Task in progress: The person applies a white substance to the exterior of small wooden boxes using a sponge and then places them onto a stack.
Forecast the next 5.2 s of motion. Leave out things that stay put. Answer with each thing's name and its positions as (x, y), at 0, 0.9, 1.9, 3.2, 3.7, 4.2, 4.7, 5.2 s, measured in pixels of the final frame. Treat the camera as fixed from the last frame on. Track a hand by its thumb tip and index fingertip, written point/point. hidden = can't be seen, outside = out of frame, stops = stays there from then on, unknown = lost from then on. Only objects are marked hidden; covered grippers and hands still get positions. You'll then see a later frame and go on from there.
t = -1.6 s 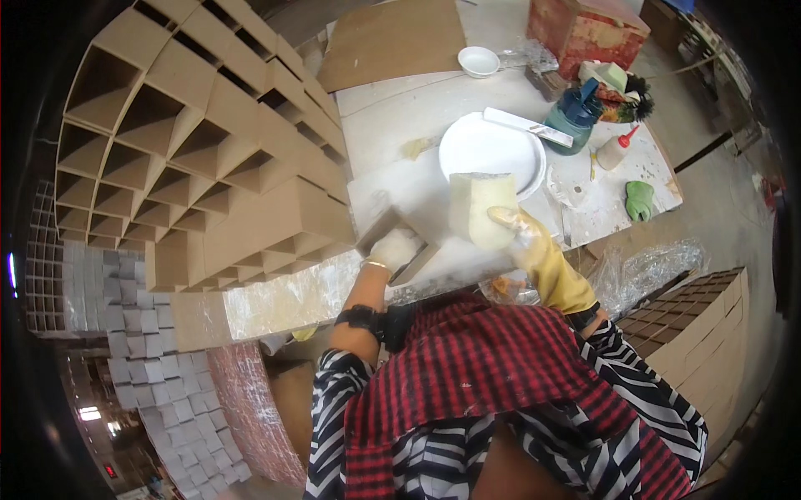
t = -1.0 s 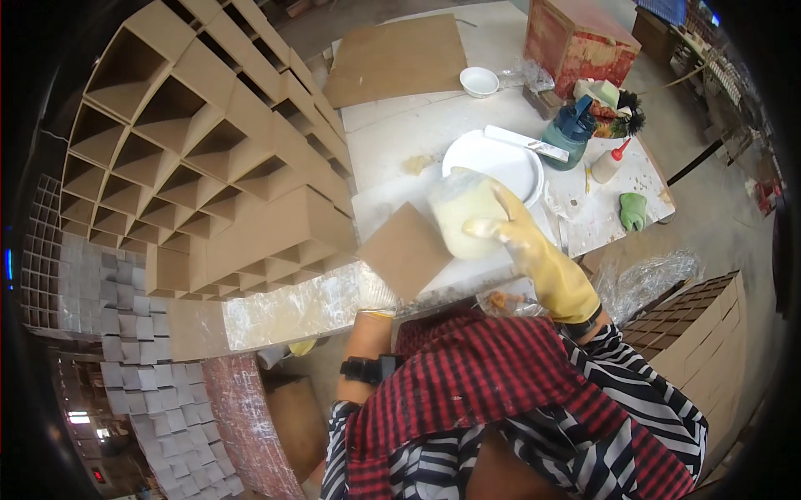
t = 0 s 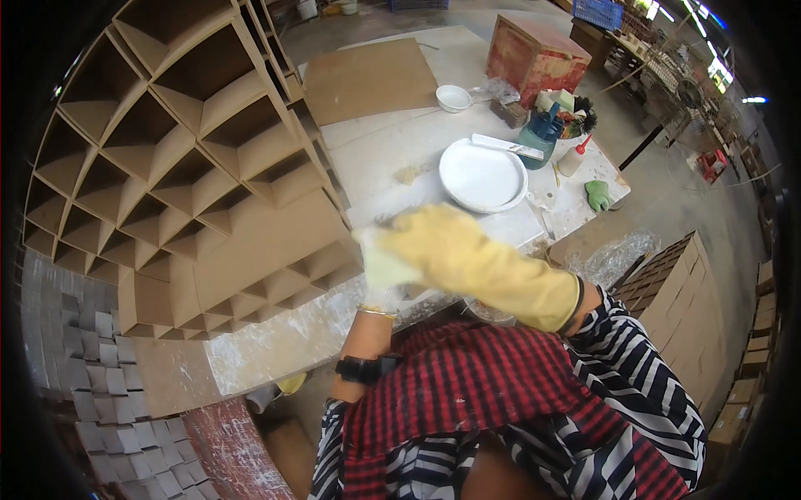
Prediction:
pale yellow sponge: (388, 259) (457, 205) (448, 247) (491, 162) (463, 225) (460, 220) (467, 152) (482, 172)
small wooden box: (407, 269) (401, 223) hidden (443, 219) (430, 203) (438, 236) (465, 244) (444, 249)
left hand: (389, 228)/(400, 215) (371, 212)/(387, 200) unknown
right hand: (412, 256)/(392, 221) (462, 240)/(435, 200) (461, 233)/(424, 205) (497, 197)/(480, 146) (483, 230)/(461, 200) (480, 231)/(450, 200) (474, 181)/(454, 143) (487, 201)/(463, 161)

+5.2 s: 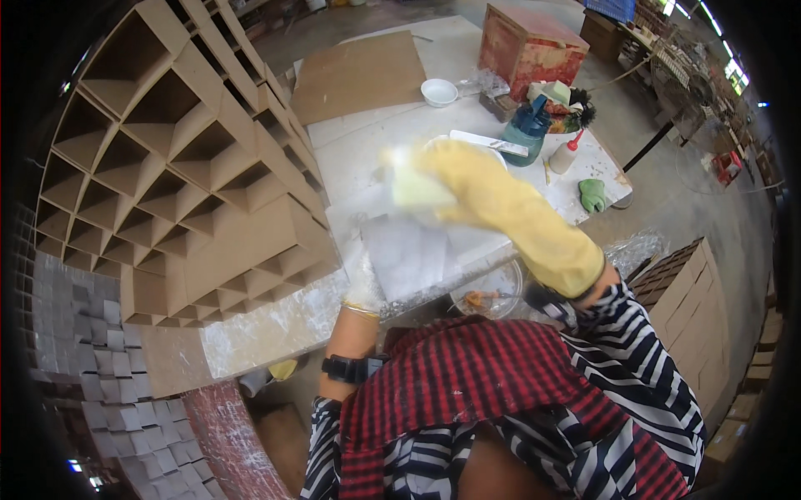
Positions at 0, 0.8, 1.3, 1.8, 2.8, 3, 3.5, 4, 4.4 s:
pale yellow sponge: (417, 180) (430, 147) (417, 184) (407, 207) (386, 231) (405, 167) (430, 173) (447, 148) (435, 177)
small wooden box: (405, 254) (417, 257) (375, 230) (378, 229) (417, 262) (418, 252) (405, 254) (400, 233) (375, 232)
left hand: (367, 224)/(395, 219) (371, 224)/(394, 217) (385, 232)/(383, 216) (354, 225)/(379, 204) (376, 223)/(404, 219) (374, 225)/(405, 222) (358, 221)/(391, 217) (363, 230)/(380, 218) (387, 237)/(382, 215)
right hand: (427, 210)/(393, 171) (436, 174)/(421, 121) (427, 209)/(415, 148) (429, 223)/(406, 195) (409, 227)/(378, 196) (417, 186)/(398, 150) (434, 199)/(409, 153) (439, 177)/(440, 116) (443, 206)/(425, 143)

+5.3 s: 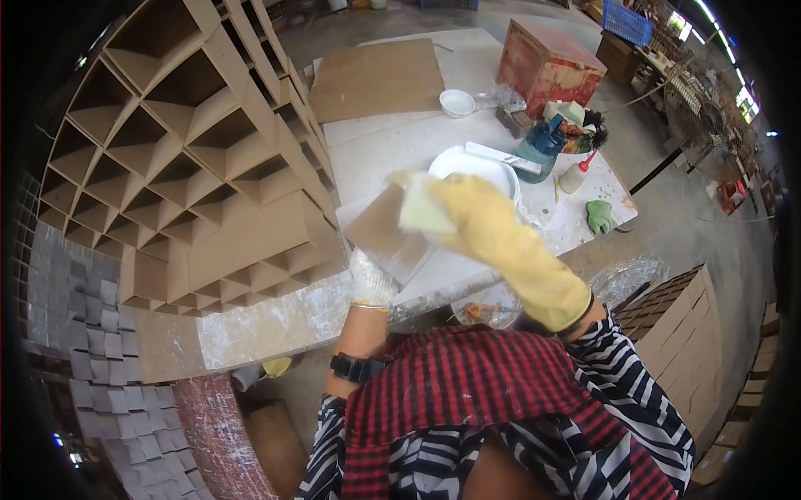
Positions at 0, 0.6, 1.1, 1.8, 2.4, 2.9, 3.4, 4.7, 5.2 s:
pale yellow sponge: (425, 205) (414, 218) (398, 225) (418, 206) (405, 286) (466, 208) (395, 283) (282, 351) (229, 356)
small wooden box: (390, 235) (412, 263) (423, 271) (414, 270) (401, 247) (384, 269) (366, 261) (210, 391) (186, 354)
left hand: (392, 230)/(400, 211) (367, 236)/(389, 226) (385, 240)/(406, 231) (373, 238)/(398, 229) (378, 234)/(397, 224) (394, 298)/(395, 270) (384, 293)/(384, 264) (197, 386)/(196, 375) (170, 333)/(187, 338)
right hand: (431, 230)/(422, 199) (430, 234)/(403, 208) (417, 228)/(384, 199) (429, 219)/(399, 189) (425, 276)/(383, 260) (484, 233)/(442, 172) (427, 284)/(359, 253) (286, 367)/(265, 326) (231, 369)/(220, 336)

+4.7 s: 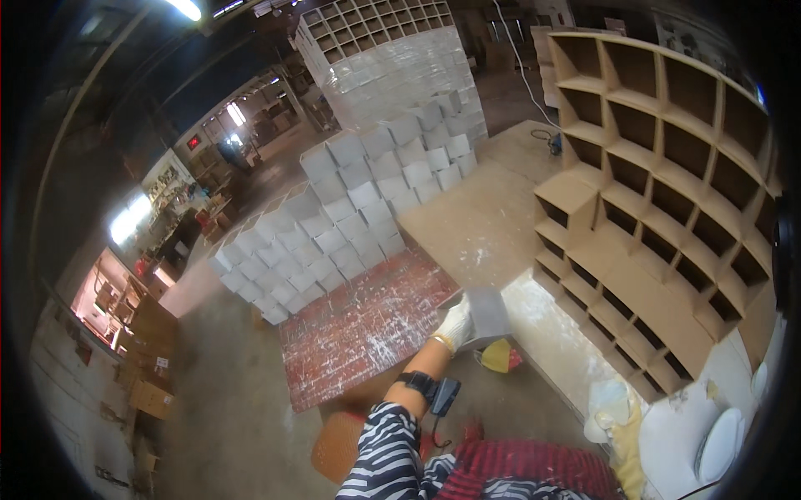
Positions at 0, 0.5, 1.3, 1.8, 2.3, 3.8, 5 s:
pale yellow sponge: (609, 406) (561, 344) (513, 284) (486, 267) (483, 267) (501, 254) (504, 257)
small wooden box: (478, 315) (486, 266) (504, 246) stops
pair of white boxes: (332, 154) (332, 154) (332, 154) (345, 153) (330, 141) (460, 215) (460, 215)
pair of white boxes: (389, 134) (389, 134) (389, 134) (389, 134) (389, 134) (398, 133) (468, 192)
left hand: (474, 298)/(484, 292) (500, 242)/(498, 260) (457, 188)/(455, 183) (334, 143)/(322, 147) (326, 135)/(325, 128) (393, 129)/(388, 130) (459, 123)/(455, 115)
right hand: (600, 418)/(620, 377) (552, 353)/(570, 323) (507, 292)/(523, 262) (476, 274)/(487, 251) (478, 274)/(494, 253) (491, 257)/(514, 245) (494, 260)/(521, 248)

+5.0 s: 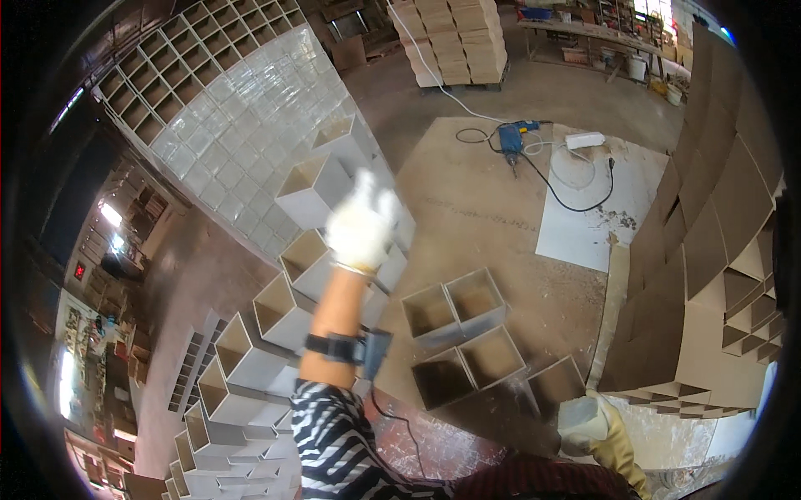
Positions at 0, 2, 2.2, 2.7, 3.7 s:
pale yellow sponge: (581, 425) (594, 416) (595, 417) (585, 405) (535, 429)
pair of white boxes: (328, 169) (449, 286) (448, 289) (445, 302) (445, 302)
pair of white boxes: (265, 331) (265, 331) (265, 331) (265, 331) (193, 408)
left hand: (391, 197)/(373, 179) (434, 265)/(430, 265) (441, 275)/(441, 272) (328, 326)/(305, 312) (187, 421)/(183, 418)
right hand: (572, 439)/(593, 393) (588, 433)/(602, 386) (592, 431)/(605, 386) (581, 422)/(592, 363) (539, 449)/(540, 396)

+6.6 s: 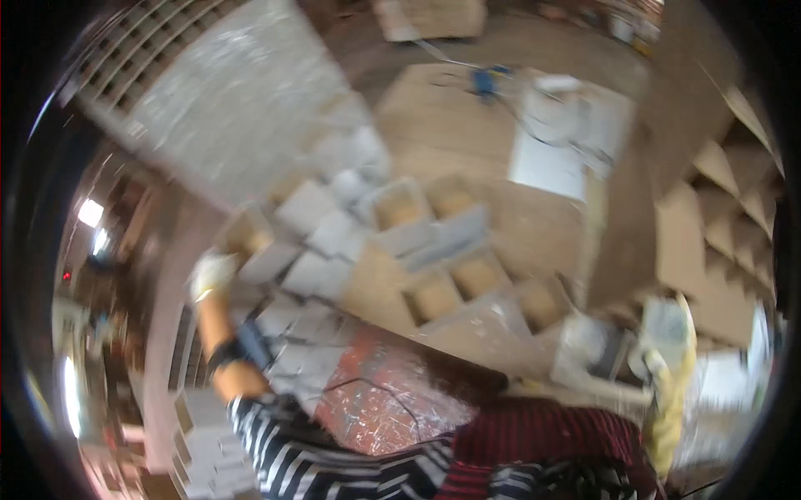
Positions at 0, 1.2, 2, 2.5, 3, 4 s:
pale yellow sponge: (663, 335) (716, 399) (732, 353) (717, 334) (721, 338) (741, 373)
pair of white boxes: (248, 256) (663, 353) stops
white wooden box: (309, 149) (309, 149) (309, 149) (309, 149) (306, 156) (670, 341)
left hand: (235, 259)/(227, 257) (665, 345)/(642, 322) (299, 165)/(278, 160) (315, 175)/(291, 153) (308, 176)/(296, 162) (627, 411)/(630, 381)
right hand: (659, 355)/(681, 299) (716, 411)/(733, 383) (733, 356)/(744, 344) (721, 335)/(735, 324) (720, 331)/(734, 318) (741, 377)/(749, 363)

